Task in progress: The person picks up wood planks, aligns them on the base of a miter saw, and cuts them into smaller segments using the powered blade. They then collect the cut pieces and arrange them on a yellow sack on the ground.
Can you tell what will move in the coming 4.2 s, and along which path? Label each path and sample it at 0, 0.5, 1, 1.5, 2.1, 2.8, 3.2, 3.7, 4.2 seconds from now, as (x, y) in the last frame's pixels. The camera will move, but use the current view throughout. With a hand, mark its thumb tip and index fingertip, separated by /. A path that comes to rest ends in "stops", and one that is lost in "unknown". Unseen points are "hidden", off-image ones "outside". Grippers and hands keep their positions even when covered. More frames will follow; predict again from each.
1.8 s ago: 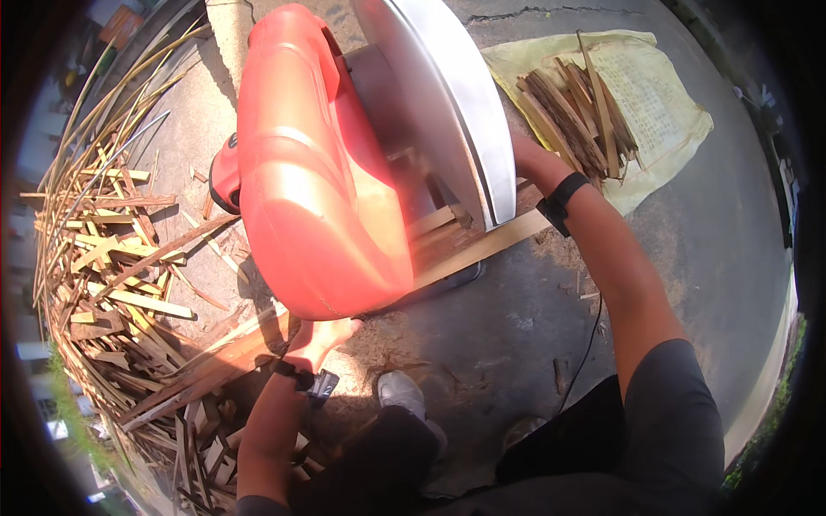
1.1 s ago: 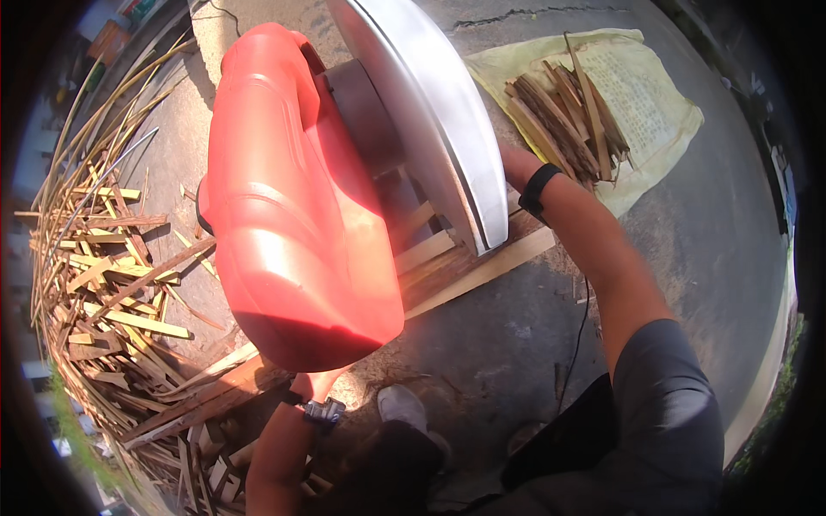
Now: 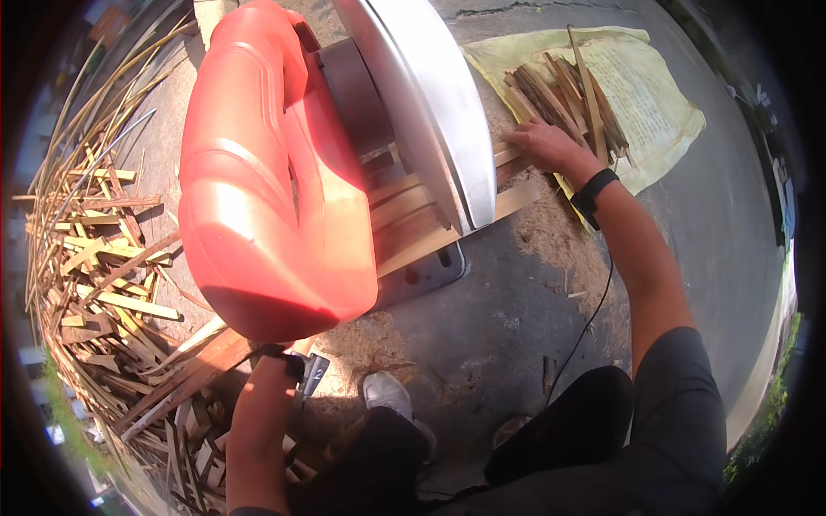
bundle of long wood planks: (381, 239) (364, 244) (356, 250) (386, 195) (354, 220) (339, 241) (390, 198) (289, 264) (307, 243)
left hand: (337, 289)/(338, 239) (375, 288)/(367, 233) (325, 293)/(323, 261) (326, 272)/(313, 225) (324, 272)/(311, 221) (325, 270)/(312, 230) (326, 262)/(317, 224) (313, 273)/(297, 224) (306, 266)/(296, 227)
right hand: (529, 149)/(506, 137) (547, 150)/(527, 135) (539, 155)/(515, 133) (524, 121)/(502, 97) (543, 104)/(551, 78) (535, 108)/(532, 87) (550, 148)/(554, 126) (573, 310)/(570, 289) (702, 374)/(704, 341)

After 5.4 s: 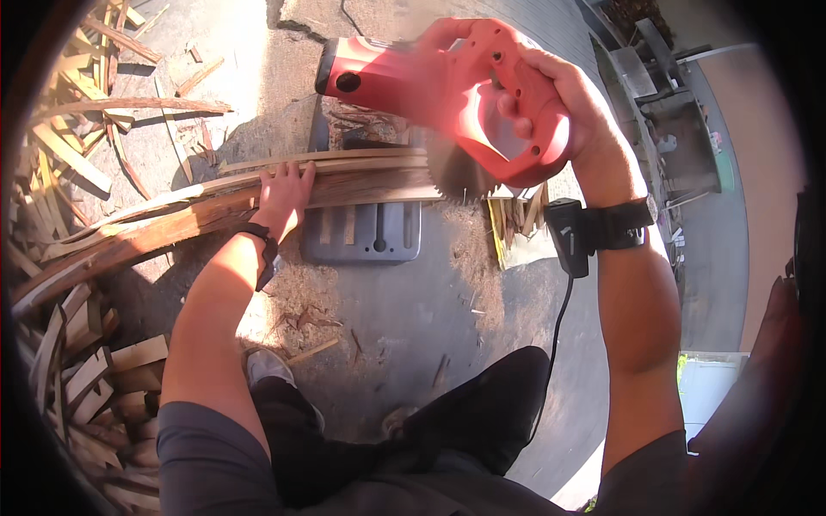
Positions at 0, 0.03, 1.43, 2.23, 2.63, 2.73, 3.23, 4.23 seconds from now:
red miter saw head: (465, 101) (468, 95) (461, 106) (437, 157) (433, 150) (443, 137) (469, 83) (479, 61)
bundle of long wood planks: (290, 187) (293, 187) (288, 185) (279, 188) (274, 188) (276, 187) (277, 189) (242, 194)
left hand: (293, 202)/(307, 164) (293, 199)/(308, 162) (290, 194)/(306, 161) (293, 192)/(308, 161) (292, 190)/(307, 161) (293, 191)/(307, 162) (295, 197)/(309, 160) (300, 204)/(305, 141)
right hand: (519, 54)/(491, 67) (522, 45)/(494, 57) (531, 75)/(504, 60) (454, 176)/(463, 138) (440, 193)/(454, 153) (468, 152)/(467, 129) (543, 81)/(559, 42) outside

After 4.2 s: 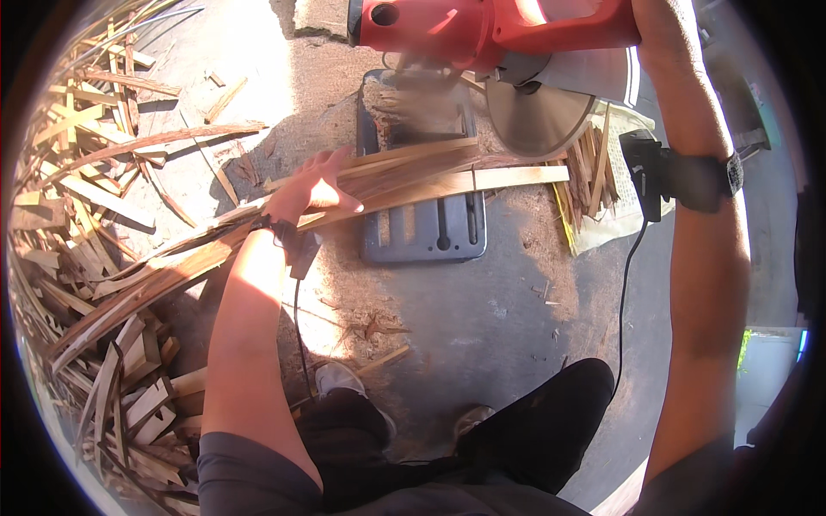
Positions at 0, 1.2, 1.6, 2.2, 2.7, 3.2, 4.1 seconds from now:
bundle of long wood planks: (290, 209) (292, 236) (330, 262) (397, 248) (366, 251) (371, 200) (363, 203)
left hand: (354, 212)/(348, 146) (348, 233)/(335, 196) (404, 274)/(389, 232) (473, 247)/(468, 199) (364, 255)/(391, 222) (391, 202)/(415, 164) (385, 202)/(401, 173)
right hand: outside (332, 236)/(325, 221) (390, 269)/(379, 257) (514, 219)/(488, 212) (509, 207)/(487, 206) (494, 187)/(487, 186) (617, 337)/(592, 314)

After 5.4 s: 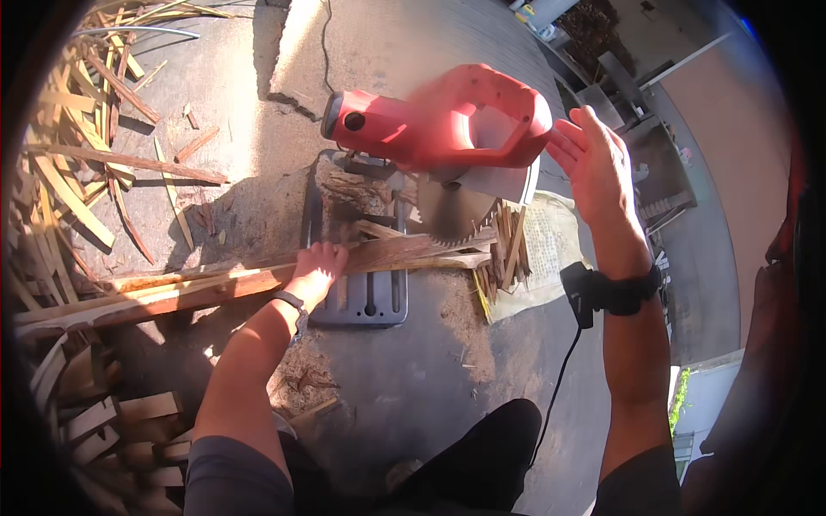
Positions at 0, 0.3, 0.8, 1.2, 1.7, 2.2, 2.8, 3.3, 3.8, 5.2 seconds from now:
red miter saw head: (452, 132) (451, 138) (445, 172) (450, 171) (435, 197) (415, 221) (448, 161) (457, 169) stops
bundle of long wood planks: (303, 271) (304, 267) (308, 269) (309, 266) (300, 264) (285, 265) (255, 274) (262, 277) (270, 292) (277, 290)
pair of short cut wood pieces: hidden hidden hidden hidden hidden hidden (451, 264) (451, 264) (451, 264) (489, 309)
left hand: (327, 269)/(336, 245) (329, 266)/(336, 246) (324, 271)/(336, 249) (320, 267)/(333, 250) (319, 264)/(332, 247) (318, 267)/(332, 245) (322, 270)/(334, 248) (314, 286)/(318, 237) (283, 315)/(288, 267) (275, 309)/(274, 273)
right hand: (584, 107)/(565, 111) (519, 88)/(499, 95) (489, 145)/(483, 133) (486, 173)/(482, 139) (460, 188)/(450, 183) (420, 266)/(430, 230) (543, 126)/(511, 120) (520, 299)/(511, 290) (436, 270)/(429, 271) (484, 301)/(479, 303)

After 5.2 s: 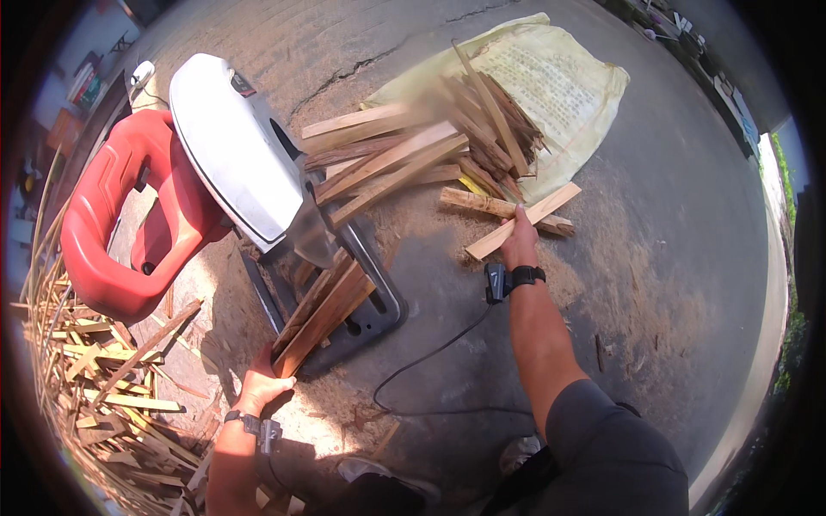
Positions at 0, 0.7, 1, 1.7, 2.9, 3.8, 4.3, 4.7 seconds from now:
bundle of long wood planks: (268, 372) (275, 365) (271, 368) (265, 384) (274, 380) (267, 393) (272, 388) (269, 399)
pair of short cut wood pieces: (519, 218) (597, 135) (537, 128) stops
small thin wood scrap: (303, 271) (303, 271) (303, 271) (303, 271) (320, 258) (529, 300) hidden hidden
left hand: (293, 377)/(276, 345) (296, 375)/(279, 343) (296, 375)/(279, 343) (299, 372)/(281, 340) (313, 274)/(311, 262) (297, 419)/(266, 377) (265, 421)/(260, 385) (257, 436)/(252, 401)
right hand: (514, 203)/(513, 208) (587, 139)/(598, 129) (564, 108)/(580, 95) (471, 370)/(462, 356) (346, 359)/(321, 341) (547, 296)/(546, 289) (561, 234)/(555, 210) (390, 440)/(386, 428)

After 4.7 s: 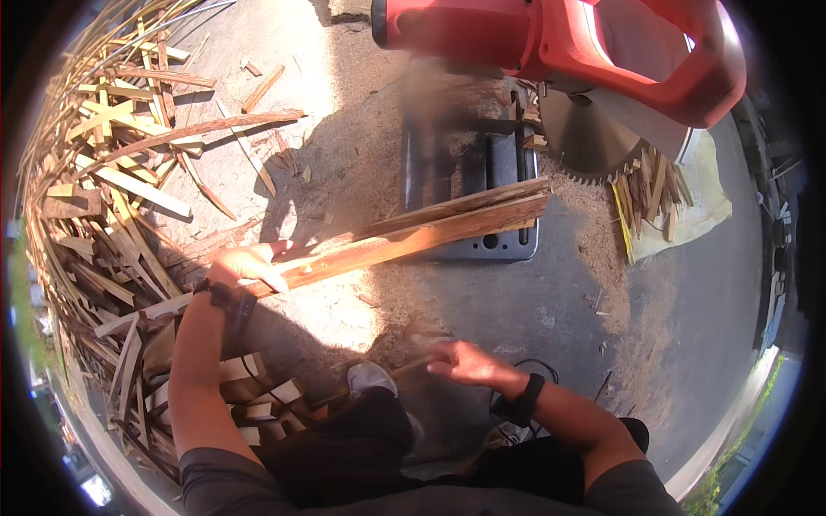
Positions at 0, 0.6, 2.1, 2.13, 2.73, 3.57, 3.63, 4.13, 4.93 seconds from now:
red miter saw head: (574, 52) (574, 52) (574, 52) (574, 52) (574, 52) (574, 52) (574, 52) (573, 28) (559, 76)
bundle of long wood planks: (323, 258) (314, 270) (408, 212) (406, 209) (401, 197) (344, 222) (344, 221) (377, 206) (376, 206)
left hand: (278, 293)/(289, 250) (281, 303)/(292, 268) (397, 230)/(397, 202) (393, 226)/(393, 198) (397, 213)/(398, 185) (411, 213)/(413, 189) (412, 211)/(414, 188) (400, 211)/(398, 183) (395, 211)/(396, 183)
right hand: (430, 366)/(427, 352) (327, 278)/(313, 267) (467, 232)/(465, 235) (466, 245)/(464, 243) (779, 287)/(778, 261) (728, 55)/(717, 30) (714, 34)/(699, 19) outside (616, 28)/(588, 17)

